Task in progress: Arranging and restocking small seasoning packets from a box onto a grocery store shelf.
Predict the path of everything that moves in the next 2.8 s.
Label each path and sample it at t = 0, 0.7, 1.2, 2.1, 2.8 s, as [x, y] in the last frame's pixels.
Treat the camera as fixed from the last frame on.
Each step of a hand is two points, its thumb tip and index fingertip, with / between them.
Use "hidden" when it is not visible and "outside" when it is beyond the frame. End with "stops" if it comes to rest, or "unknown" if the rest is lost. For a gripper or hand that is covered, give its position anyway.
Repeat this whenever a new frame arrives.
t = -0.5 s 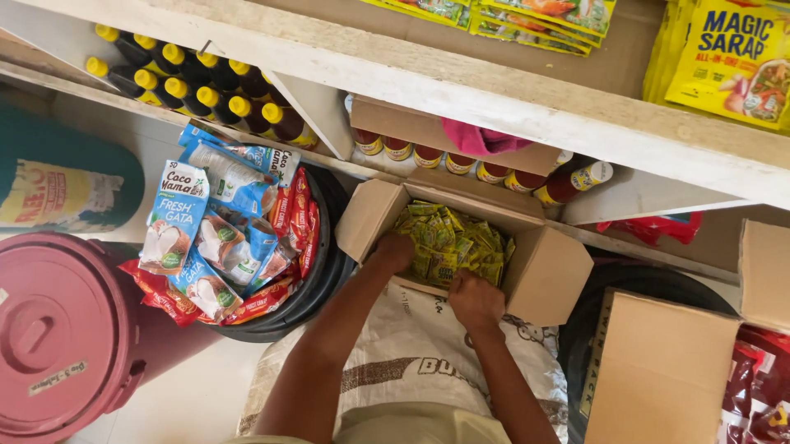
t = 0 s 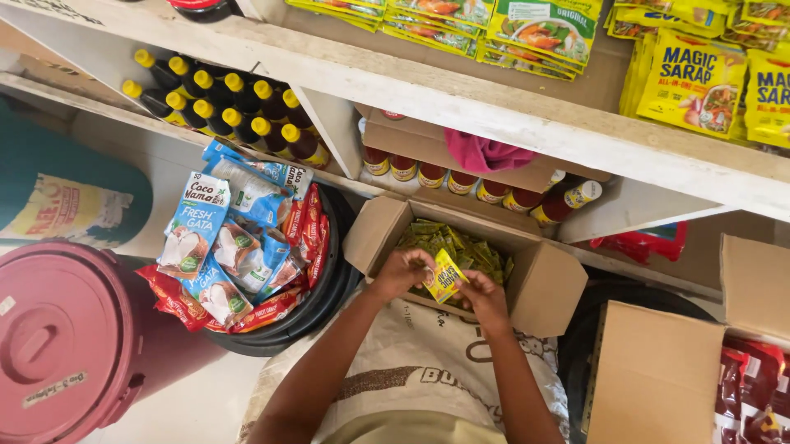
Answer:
small yellow Magic Sarap seasoning packet: [444, 275] [440, 269] [536, 245] outside outside
left hand: [432, 274]/[434, 266] [447, 267]/[444, 261] [507, 242]/[510, 237] [758, 64]/[745, 68] [737, 27]/[741, 26]
right hand: [457, 280]/[456, 273] [467, 270]/[466, 262] [571, 246]/[573, 239] outside outside

